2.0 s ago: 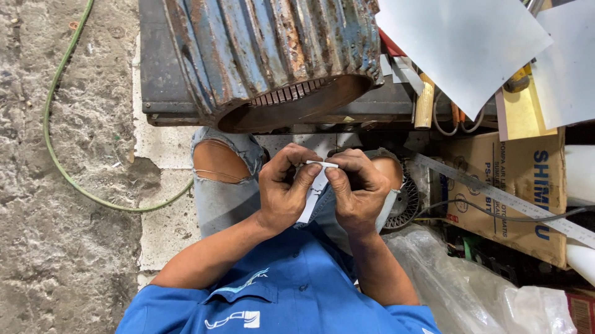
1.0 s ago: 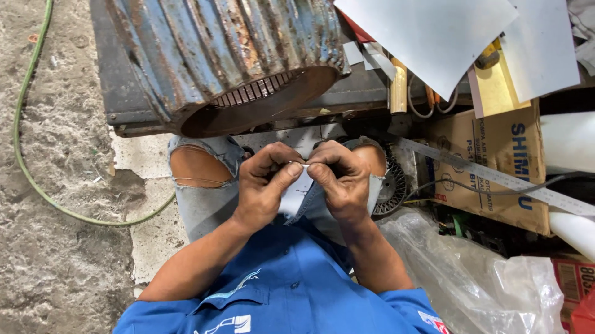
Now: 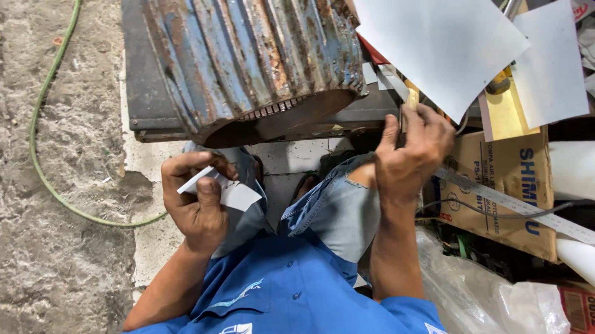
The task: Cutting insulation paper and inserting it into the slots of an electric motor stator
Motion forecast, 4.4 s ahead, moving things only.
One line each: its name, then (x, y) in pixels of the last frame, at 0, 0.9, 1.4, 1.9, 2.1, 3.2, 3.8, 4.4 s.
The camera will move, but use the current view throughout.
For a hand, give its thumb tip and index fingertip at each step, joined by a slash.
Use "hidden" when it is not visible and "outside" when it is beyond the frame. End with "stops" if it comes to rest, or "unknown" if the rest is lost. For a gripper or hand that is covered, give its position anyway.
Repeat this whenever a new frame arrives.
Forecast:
white insulation paper strip: (226, 189) (257, 190) (268, 191) (273, 192) (277, 193) (281, 196) (294, 200) (301, 191)
large white insulation sheet: (442, 45) (443, 19) (441, 29) (441, 20) (433, 27) (408, 29) (381, 20) (376, 9)
left hand: (206, 178)/(207, 153) (244, 164)/(258, 159) (258, 161)/(268, 159) (261, 165)/(276, 159) (270, 164)/(281, 162) (281, 165)/(292, 166) (298, 171)/(308, 173) (300, 161)/(315, 161)
right hand: (391, 113)/(404, 107) (470, 80)/(479, 74) (457, 108)/(458, 99) (465, 78)/(463, 51) (425, 90)/(428, 70) (383, 95)/(394, 70) (357, 93)/(352, 37) (470, 58)/(464, 66)

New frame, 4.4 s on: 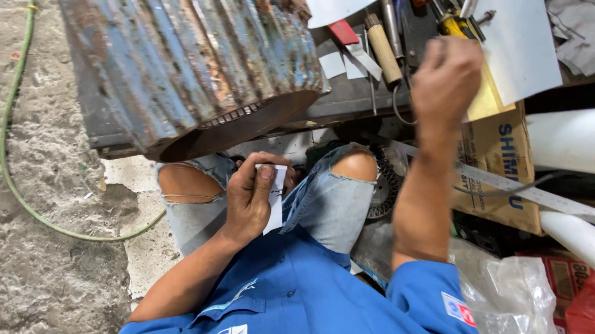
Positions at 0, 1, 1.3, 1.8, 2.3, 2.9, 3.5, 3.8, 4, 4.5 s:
white insulation paper strip: (274, 198) hidden hidden hidden (241, 186) (265, 178) (297, 175) (296, 179) (295, 184) (289, 183)
long-nose pliers with yellow-black handles: (465, 26) (470, 24) (473, 25) (471, 19) (503, 44) (489, 143) (340, 165) (336, 167) stops
left hand: (269, 167)/(286, 164) (263, 158)/(255, 171) (261, 156)/(250, 169) (259, 156)/(253, 166) (237, 158)/(249, 152) (261, 164)/(272, 163) (295, 168)/(306, 163) (296, 171)/(303, 163) (295, 171)/(300, 163) (303, 178)/(301, 165)
right hand: (437, 41)/(433, 49) (472, 35)/(477, 24) (477, 33)/(485, 29) (484, 10)/(492, 16) (544, 59)/(539, 94) (523, 149)/(514, 107) (309, 173)/(327, 159) (308, 172)/(322, 161) stops

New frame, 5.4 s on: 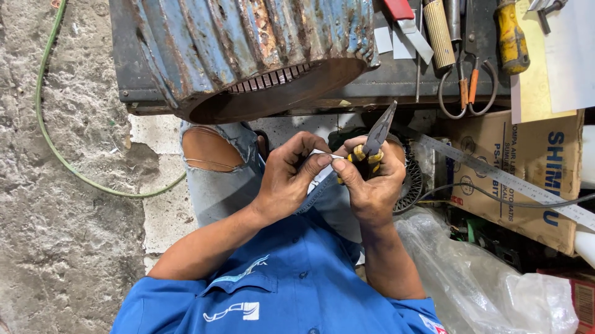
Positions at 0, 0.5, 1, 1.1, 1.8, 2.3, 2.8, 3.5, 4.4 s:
white insulation paper strip: (319, 174) (322, 177) (312, 196) (309, 200) (317, 179) (317, 182) (308, 187) (303, 194) (313, 173)
left hand: (326, 152)/(328, 150) (329, 150)/(331, 148) (333, 158)/(336, 158) (331, 160)/(333, 161) (331, 148)/(332, 141) (328, 147)/(331, 143) (333, 164)/(330, 139) (333, 155)/(333, 138) (321, 139)/(323, 137)
right hand: (333, 157)/(347, 143) (336, 157)/(348, 142) (340, 166)/(346, 151) (339, 168)/(344, 154) (338, 153)/(350, 136) (336, 156)/(349, 141) (343, 154)/(358, 140) (338, 146)/(356, 132) (331, 150)/(344, 136)

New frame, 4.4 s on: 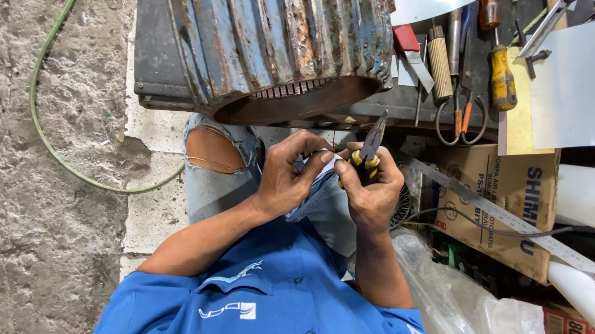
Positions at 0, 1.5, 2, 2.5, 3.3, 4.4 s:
white insulation paper strip: (319, 181) (245, 159) (247, 166) (245, 179) (247, 178) (242, 155)
long-nose pliers with yellow-black handles: (367, 155) (362, 162) (360, 161) (357, 164) (349, 164) (351, 165)
left hand: (331, 150)/(332, 148) (323, 147)/(327, 150) (335, 142)/(333, 161) (329, 159)/(332, 156) (326, 157)/(331, 155) (323, 159)/(320, 166)
right hand: (337, 162)/(350, 150) (345, 166)/(354, 142) (373, 162)/(368, 143) (372, 163)/(364, 153) (357, 163)/(353, 153) (361, 166)/(357, 164)

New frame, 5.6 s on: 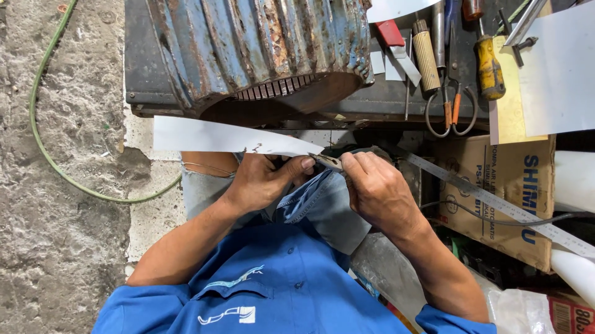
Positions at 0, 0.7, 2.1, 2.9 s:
white insulation paper strip: (237, 139) (234, 143) (242, 147) (248, 167)
long-nose pliers with yellow-black handles: (335, 164) (336, 166) (330, 162) (323, 169)
left hand: (310, 159)/(309, 167) (312, 163)/(308, 170) (307, 150)/(314, 160) (314, 146)/(318, 148)
right hand: (348, 166)/(343, 165) (347, 162)/(343, 160) (335, 165)/(332, 152) (313, 171)/(316, 161)

